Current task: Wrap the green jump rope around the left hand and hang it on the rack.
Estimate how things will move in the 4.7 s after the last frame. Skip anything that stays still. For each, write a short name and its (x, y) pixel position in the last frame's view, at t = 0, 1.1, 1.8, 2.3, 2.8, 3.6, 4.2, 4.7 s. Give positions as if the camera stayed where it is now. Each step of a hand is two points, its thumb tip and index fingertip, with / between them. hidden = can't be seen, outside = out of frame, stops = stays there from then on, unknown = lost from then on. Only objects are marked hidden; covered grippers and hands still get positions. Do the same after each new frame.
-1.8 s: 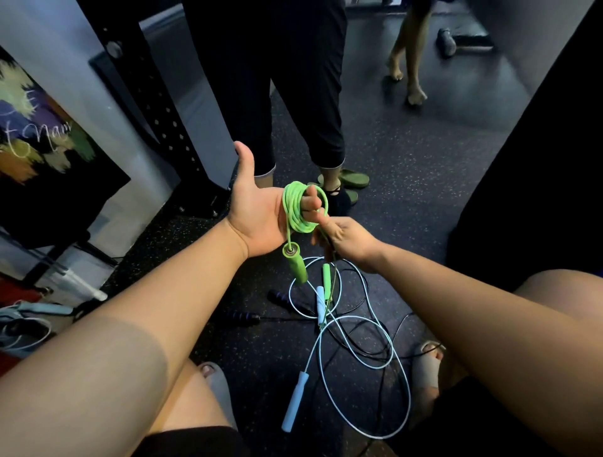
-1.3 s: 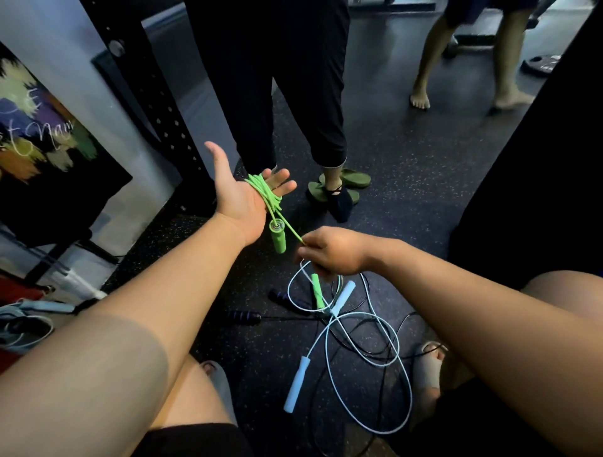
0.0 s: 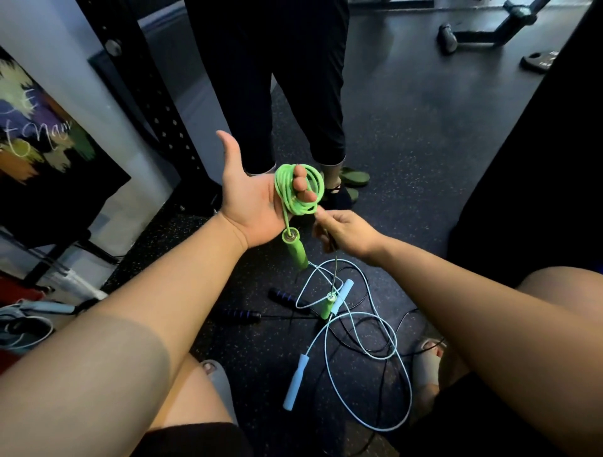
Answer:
green jump rope: (296, 200) (304, 243) (276, 187) (278, 209) (304, 243) (270, 229) (123, 241) (69, 309)
left hand: (223, 128)/(306, 171) (291, 173)/(322, 255) (195, 123)/(277, 163) (246, 140)/(296, 191) (290, 161)/(316, 243) (250, 147)/(281, 204) (124, 245)/(136, 229) (69, 316)/(65, 304)
right hand: (313, 211)/(316, 241) (302, 207)/(318, 220) (298, 238)/(296, 254) (282, 239)/(307, 247) (306, 227)/(310, 216) (268, 212)/(275, 204) (143, 229)/(148, 227) (85, 297)/(90, 294)

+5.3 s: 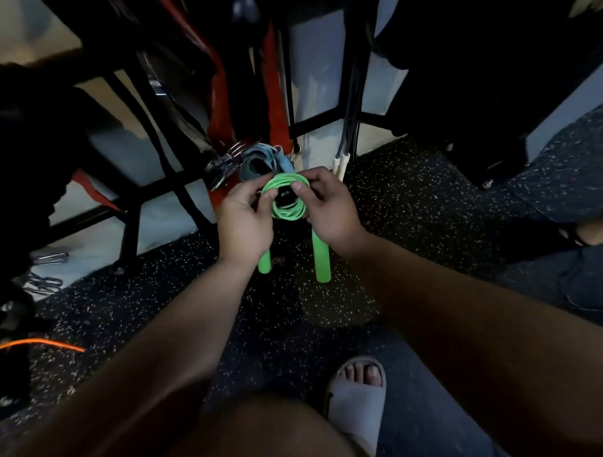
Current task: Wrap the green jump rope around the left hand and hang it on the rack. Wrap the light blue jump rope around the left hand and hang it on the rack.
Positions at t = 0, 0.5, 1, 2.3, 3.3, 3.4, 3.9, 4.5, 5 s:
green jump rope: (287, 200) (266, 176) (261, 171) (270, 178) stops
light blue jump rope: (494, 439) (494, 439) (494, 439) (494, 439) (494, 439) (491, 454) (531, 450) outside outside
left hand: (271, 192)/(271, 178) (249, 170)/(245, 172) (244, 181)/(250, 182) outside outside outside outside unknown
right hand: (297, 185)/(297, 183) (272, 163)/(275, 160) (268, 163)/(280, 157) outside outside outside outside unknown

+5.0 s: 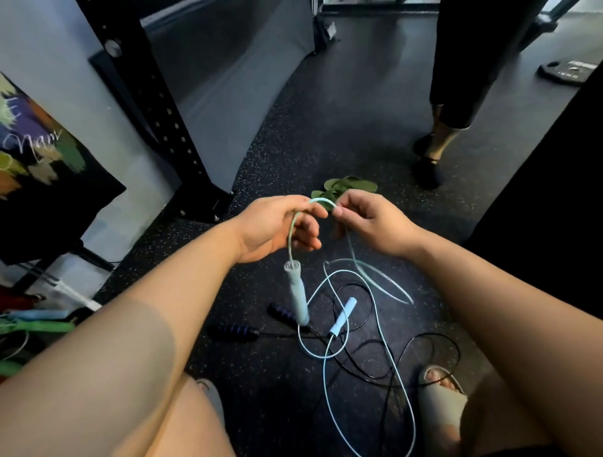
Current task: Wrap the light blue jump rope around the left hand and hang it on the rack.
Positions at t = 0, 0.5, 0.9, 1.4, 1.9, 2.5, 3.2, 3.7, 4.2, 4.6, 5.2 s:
light blue jump rope: (337, 283) (342, 280) (339, 287) (330, 297) (329, 308) (334, 293) (326, 290) (320, 279) (299, 273) (310, 287) (299, 243)
left hand: (310, 205)/(325, 219) (328, 194)/(338, 213) (327, 193)/(345, 204) (281, 185)/(304, 172) (294, 213)/(307, 207) (311, 235)/(329, 247) (301, 213)/(324, 211) (304, 205)/(323, 211) (264, 179)/(295, 202) (286, 184)/(336, 264) (216, 148)/(306, 184)
right hand: (333, 211)/(337, 219) (344, 193)/(343, 206) (343, 221)/(341, 228) (325, 278)/(317, 274) (305, 262)/(310, 266) (340, 226)/(343, 227) (316, 264)/(328, 237) (324, 234)/(327, 250) (305, 263)/(320, 272) (314, 230)/(325, 227) (318, 245)/(320, 262)

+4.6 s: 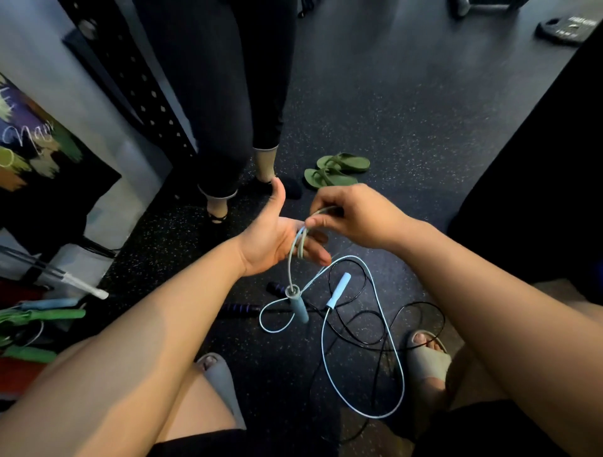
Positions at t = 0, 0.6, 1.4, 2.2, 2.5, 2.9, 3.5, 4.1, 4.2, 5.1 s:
light blue jump rope: (306, 269) (292, 227) (301, 255) (266, 209) (293, 233) (307, 232) (277, 207) (305, 240) (302, 227) (291, 230)
left hand: (279, 181)/(329, 250) (210, 149)/(299, 177) (284, 182)/(318, 261) (213, 159)/(280, 181) (268, 176)/(320, 236) (253, 160)/(323, 234) (239, 161)/(305, 194) (263, 161)/(320, 246) (247, 153)/(315, 229) (268, 167)/(324, 232)
right hand: (308, 221)/(318, 218) (312, 232)/(315, 248) (305, 226)/(317, 220) (300, 237)/(309, 258) (301, 214)/(319, 228) (314, 204)/(327, 226) (299, 232)/(313, 243) (309, 207)/(331, 217) (313, 204)/(331, 226) (296, 214)/(316, 221)

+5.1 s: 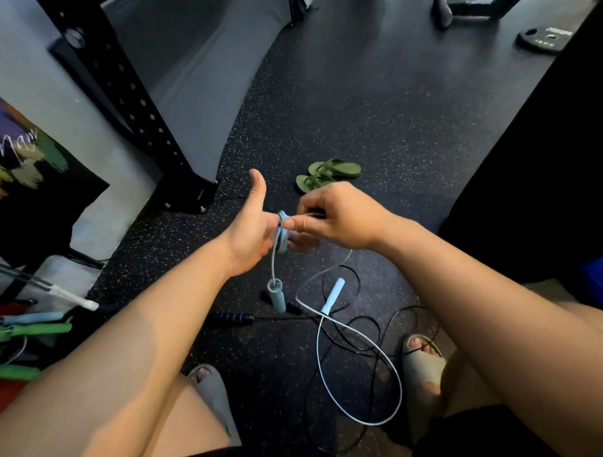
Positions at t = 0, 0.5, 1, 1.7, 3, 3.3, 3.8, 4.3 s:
light blue jump rope: (283, 237) (290, 226) (260, 202) (297, 239) (295, 241) (268, 200) (265, 214) (298, 238)
left hand: (258, 174)/(317, 238) (227, 158)/(307, 224) (204, 159)/(281, 185) (248, 165)/(312, 247) (250, 170)/(310, 241) (189, 152)/(286, 182) (221, 166)/(299, 204) (249, 170)/(320, 241)
right hand: (287, 221)/(308, 227) (303, 205)/(310, 231) (286, 251)/(298, 264) (303, 208)/(326, 223) (302, 214)/(317, 221) (307, 220)/(312, 242) (286, 242)/(300, 250) (307, 204)/(329, 219)

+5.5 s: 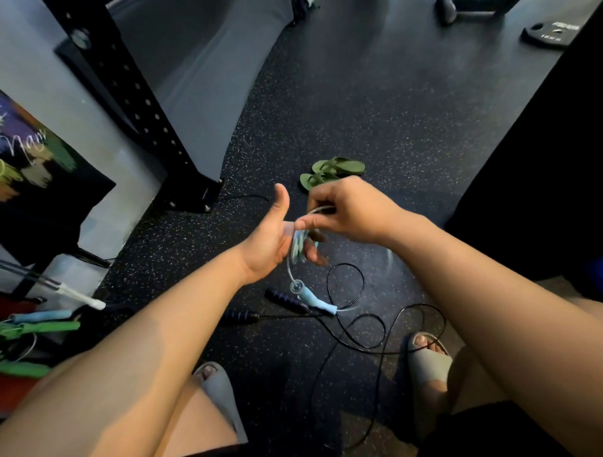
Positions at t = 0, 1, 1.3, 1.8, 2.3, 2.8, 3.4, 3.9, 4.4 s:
light blue jump rope: (300, 247) (267, 211) (290, 248) (288, 219) (255, 209) (286, 257) (272, 200) (259, 211) (289, 246)
left hand: (280, 186)/(333, 248) (227, 166)/(286, 200) (279, 186)/(312, 263) (223, 160)/(301, 212) (211, 168)/(275, 193) (278, 194)/(311, 274) (187, 154)/(282, 187) (232, 167)/(283, 202) (271, 182)/(302, 248)
right hand: (297, 224)/(321, 223) (287, 249)/(308, 257) (295, 241)/(310, 235) (307, 216)/(319, 239) (295, 262)/(302, 269) (296, 241)/(308, 243) (303, 227)/(311, 248) (282, 252)/(296, 260) (296, 229)/(306, 222)

